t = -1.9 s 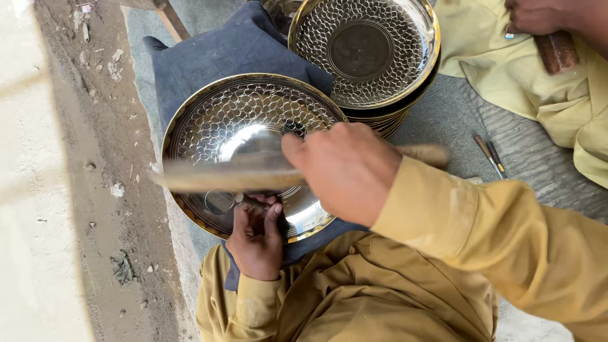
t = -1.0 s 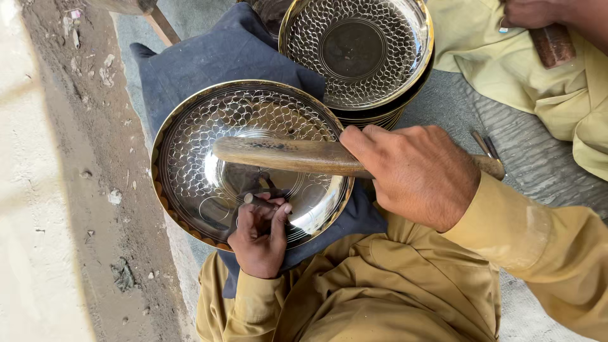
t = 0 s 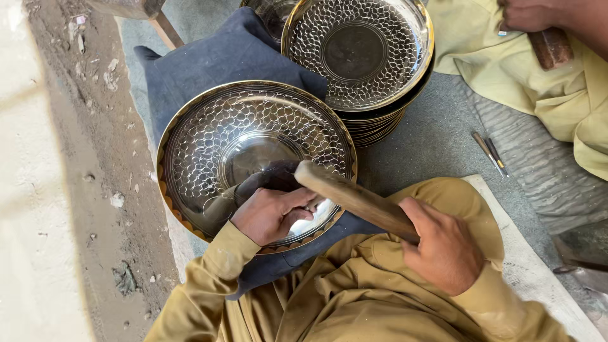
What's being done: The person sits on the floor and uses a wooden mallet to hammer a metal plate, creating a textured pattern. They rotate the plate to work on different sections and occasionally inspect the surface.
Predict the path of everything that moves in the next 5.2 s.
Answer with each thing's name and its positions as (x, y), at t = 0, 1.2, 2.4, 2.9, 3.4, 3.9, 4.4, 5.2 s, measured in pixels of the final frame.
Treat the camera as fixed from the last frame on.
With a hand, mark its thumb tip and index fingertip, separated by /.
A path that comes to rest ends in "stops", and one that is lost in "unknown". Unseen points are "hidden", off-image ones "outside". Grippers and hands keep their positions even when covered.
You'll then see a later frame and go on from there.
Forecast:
wooden mallet stick: (372, 208) (352, 172) (360, 206) (339, 147) (320, 169) (372, 194) (314, 173) (370, 190)
small metal chisel: (312, 202) (260, 204) (313, 204) (215, 208) (288, 193) (312, 200) (255, 207) (304, 196)
left hand: (308, 215)/(318, 192) (283, 210)/(267, 205) (293, 216)/(317, 195) (237, 225)/(217, 197) (295, 216)/(291, 183) (288, 215)/(314, 191) (281, 210)/(266, 207) (301, 211)/(307, 190)
right hand: (404, 239)/(401, 210) (373, 206)/(380, 184) (388, 237)/(389, 204) (339, 191)/(359, 166) (331, 210)/(351, 182) (387, 227)/(391, 191) (339, 170)/(321, 159) (401, 222)/(401, 189)

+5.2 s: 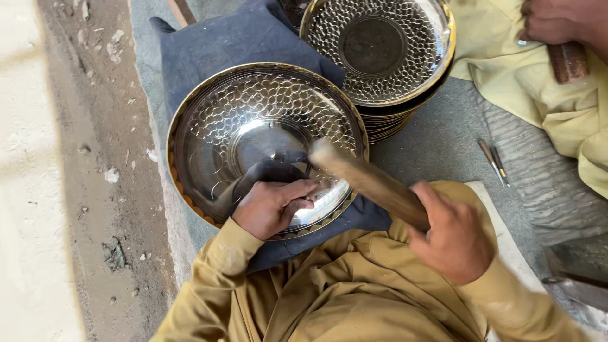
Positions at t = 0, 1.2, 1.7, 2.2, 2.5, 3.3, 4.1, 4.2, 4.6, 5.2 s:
wooden mallet stick: (382, 190) (359, 177) (303, 161) (325, 139) (358, 133) (392, 172) (364, 181) (352, 154) (327, 145) (303, 133)
small metal chisel: (315, 189) (300, 188) (260, 192) (257, 196) (274, 193) (318, 185) (312, 184) (295, 179) (270, 191) (265, 197)
left hand: (311, 203)/(319, 183) (297, 196)/(303, 173) (285, 194)/(268, 189) (284, 193)/(268, 193) (287, 193)/(264, 184) (317, 199)/(320, 181) (311, 199)/(313, 176) (303, 198)/(300, 177) (293, 196)/(280, 192) (295, 196)/(278, 192)
right hand: (409, 224)/(414, 192) (402, 206)/(391, 172) (325, 156)/(318, 145) (323, 144)/(313, 121) (321, 162)/(329, 151) (404, 209)/(415, 186) (403, 211)/(393, 180) (392, 182)/(388, 153) (327, 143)/(317, 131) (311, 141)/(313, 124)

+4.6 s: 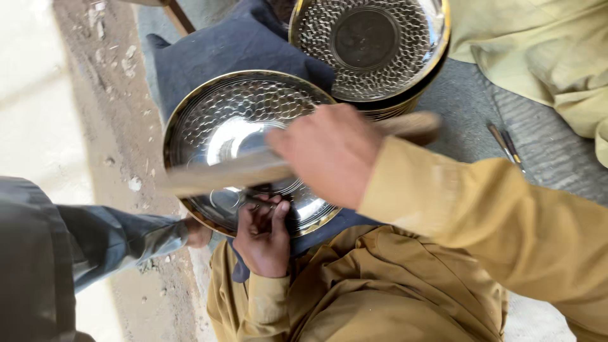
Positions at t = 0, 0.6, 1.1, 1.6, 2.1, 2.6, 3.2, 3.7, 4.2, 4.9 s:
wooden mallet stick: (299, 157) (269, 149) (363, 155) (382, 193) (390, 196) (373, 211) (306, 161) (320, 160) (389, 215) (343, 163)
small metal chisel: (258, 201) (253, 208) (271, 197) (312, 204) (313, 201) (311, 197) (258, 200) (299, 192) (326, 207) (271, 195)
left hand: (283, 204)/(269, 201) (283, 204)/(266, 202) (292, 204)/(279, 189) (309, 219)/(316, 197) (303, 218)/(316, 191) (301, 210)/(315, 188) (279, 207)/(267, 198) (300, 208)/(299, 185) (306, 216)/(328, 200) (293, 203)/(275, 195)
right hand: (298, 155)/(289, 143) (277, 156)/(279, 139) (340, 162)/(338, 150) (401, 232)/(407, 202) (391, 238)/(406, 219) (390, 243)/(396, 215) (335, 166)/(315, 146) (366, 186)/(349, 149) (392, 241)/(404, 219) (384, 198)/(373, 156)

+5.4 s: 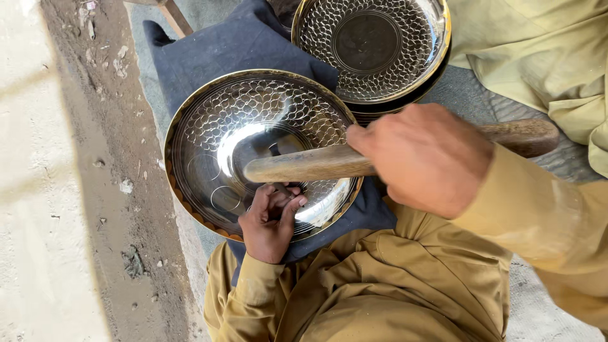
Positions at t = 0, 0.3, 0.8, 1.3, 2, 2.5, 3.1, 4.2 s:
engraved metal plate with gold rim: (264, 157) (264, 157) (264, 157) (264, 157) (251, 162) (247, 167) stops
wooden mallet stick: (394, 155) (367, 171) (395, 212) (394, 196) (352, 133) (404, 165) (391, 170) (413, 173)
small metal chisel: (284, 192) (303, 184) (338, 203) (338, 199) (259, 180) (305, 177) (306, 182) (310, 180)
left hand: (297, 199)/(281, 184) (309, 199)/(303, 172) (312, 211)/(342, 198) (317, 207)/(340, 191) (276, 201)/(266, 170) (306, 194)/(312, 163) (298, 194)/(314, 169) (293, 193)/(312, 170)
right hand: (401, 155)/(367, 137) (418, 206)/(406, 158) (389, 234)/(403, 221) (393, 225)/(409, 216) (353, 181)/(363, 150) (411, 195)/(429, 163) (403, 204)/(413, 184) (411, 209)/(432, 179)

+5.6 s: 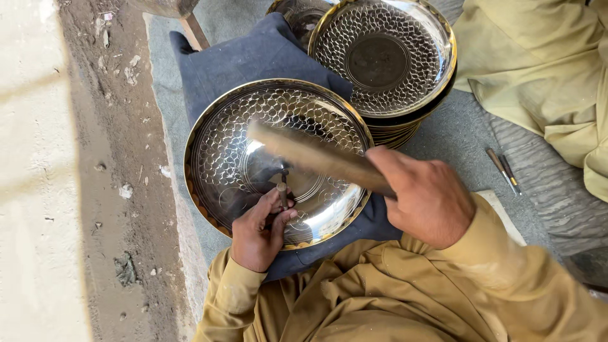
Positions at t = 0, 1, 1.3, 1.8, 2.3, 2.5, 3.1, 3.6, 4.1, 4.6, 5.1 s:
engraved metal plate with gold rim: (279, 164) (279, 164) (279, 164) (279, 164) (279, 164) (279, 164) (279, 164) (279, 164) (279, 164) (279, 164) (276, 193)
wooden mallet stick: (340, 163) (363, 203) (379, 200) (381, 180) (388, 159) (390, 166) (374, 164) (378, 178) (417, 165) stops
small metal chisel: (283, 196) (314, 205) (321, 207) (295, 194) (299, 193) (307, 196) (325, 186) (340, 193) (356, 267) (311, 33) (319, 17)
grey-brown sharpening stone: hidden hidden hidden hidden hidden hidden hidden (257, 55) (257, 55) (257, 55) (305, 35)
left hand: (290, 211)/(282, 185) (301, 222)/(315, 196) (300, 228)/(318, 205) (310, 211)/(294, 188) (315, 206)/(298, 182) (317, 208)/(303, 184) (330, 206)/(325, 178) (338, 214)/(341, 184) (339, 276)/(340, 264) (240, 261)/(214, 263) (222, 219)/(243, 226)
right hand: (386, 193)/(371, 147) (383, 246)/(389, 223) (370, 247)/(384, 227) (397, 216)/(405, 180) (412, 169)/(376, 142) (419, 174)/(388, 147) (427, 195)/(406, 154) (412, 211)/(409, 179) (406, 286)/(403, 235) (290, 69)/(320, 51) (304, 56)/(326, 28)

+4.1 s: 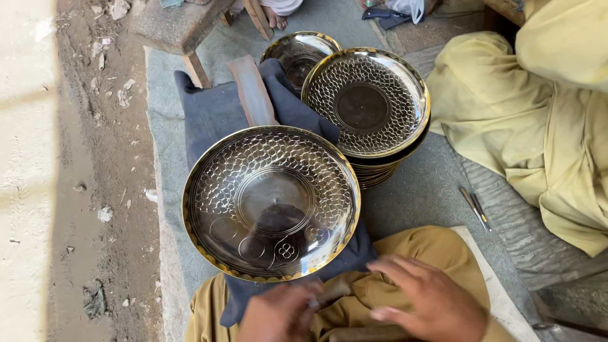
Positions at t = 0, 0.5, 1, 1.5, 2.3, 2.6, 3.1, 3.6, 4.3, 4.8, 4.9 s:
engraved metal plate with gold rim: (272, 203) (272, 203) (262, 221) (244, 152) (276, 211) (273, 210) (223, 144) (251, 145) stops
small metal chisel: (330, 295) (298, 84) (305, 69) (425, 251) (469, 198) (454, 214) (343, 248) (337, 222) (362, 233) (367, 243) hidden
grey-brown sharpening stone: (253, 94) (253, 94) (293, 83) (408, 253) (458, 201) (430, 208) (328, 251) (318, 233) (325, 236) stops
left hand: (313, 305)/(315, 292) (215, 289)/(187, 291) (201, 245)/(222, 252) (176, 179)/(197, 198) (206, 229)/(214, 224) (202, 231)/(216, 234) (150, 170)/(173, 191) (180, 162)/(189, 164) (288, 236)/(282, 231) (301, 230)/(282, 224) (299, 229)/(280, 225)
right hand: (375, 314)/(373, 265) (278, 112)/(305, 98) (290, 100)/(311, 78) (412, 284)/(413, 228) (455, 224)/(471, 190) (429, 234)/(445, 200) (348, 278)/(340, 237) (321, 247)/(330, 214) (347, 260)/(361, 224) (351, 264)/(358, 230) (370, 255)/(365, 232)

